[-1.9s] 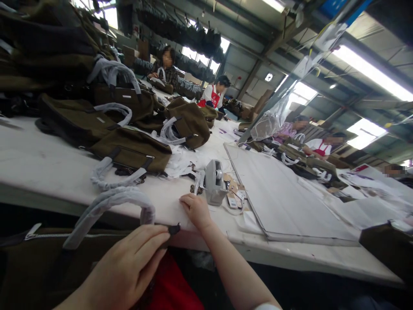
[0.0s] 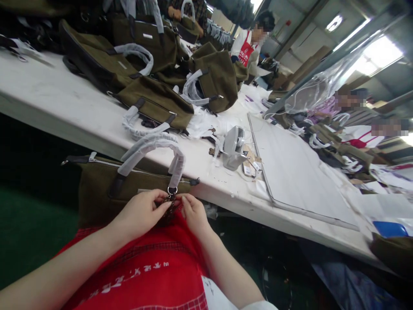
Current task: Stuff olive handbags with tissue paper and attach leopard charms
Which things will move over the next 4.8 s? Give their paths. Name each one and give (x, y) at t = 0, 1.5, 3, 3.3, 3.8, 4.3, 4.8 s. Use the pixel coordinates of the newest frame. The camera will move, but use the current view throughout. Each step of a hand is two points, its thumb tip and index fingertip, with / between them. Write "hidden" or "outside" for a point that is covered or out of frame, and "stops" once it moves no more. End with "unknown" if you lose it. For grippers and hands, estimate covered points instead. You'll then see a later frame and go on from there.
olive handbag with wrapped handles: (126, 194) (128, 187) (128, 185) (128, 185) (128, 184) (129, 180) (132, 180)
leopard print charm: (170, 208) (161, 196) (160, 194) (159, 194) (163, 195) (168, 196) (167, 204)
left hand: (172, 201)/(171, 199) (166, 195)/(168, 193) (172, 194)/(172, 193) (172, 193)/(171, 193) (172, 193)/(172, 193) (166, 184)/(168, 187) (166, 187)/(164, 189)
right hand: (183, 197)/(175, 200) (189, 198)/(181, 197) (184, 199)/(177, 198) (185, 199)/(177, 198) (183, 198)/(173, 196) (172, 200)/(175, 197) (180, 194)/(174, 199)

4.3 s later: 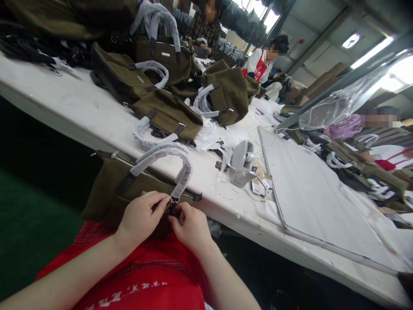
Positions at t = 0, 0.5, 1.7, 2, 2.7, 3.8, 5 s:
olive handbag with wrapped handles: (131, 191) (134, 192) (133, 191) (133, 191) (141, 192) (138, 184) (135, 186)
leopard print charm: (169, 212) (167, 221) (175, 221) (175, 217) (175, 220) hidden hidden
left hand: (167, 199)/(169, 201) (168, 203)/(165, 204) (175, 204)/(177, 205) (173, 201)/(178, 196) unknown
right hand: (173, 217)/(176, 213) (181, 211)/(174, 216) (177, 201)/(176, 205) (181, 196)/(180, 202) (206, 196)/(199, 201) (191, 201)/(185, 213) (185, 195)/(182, 207)

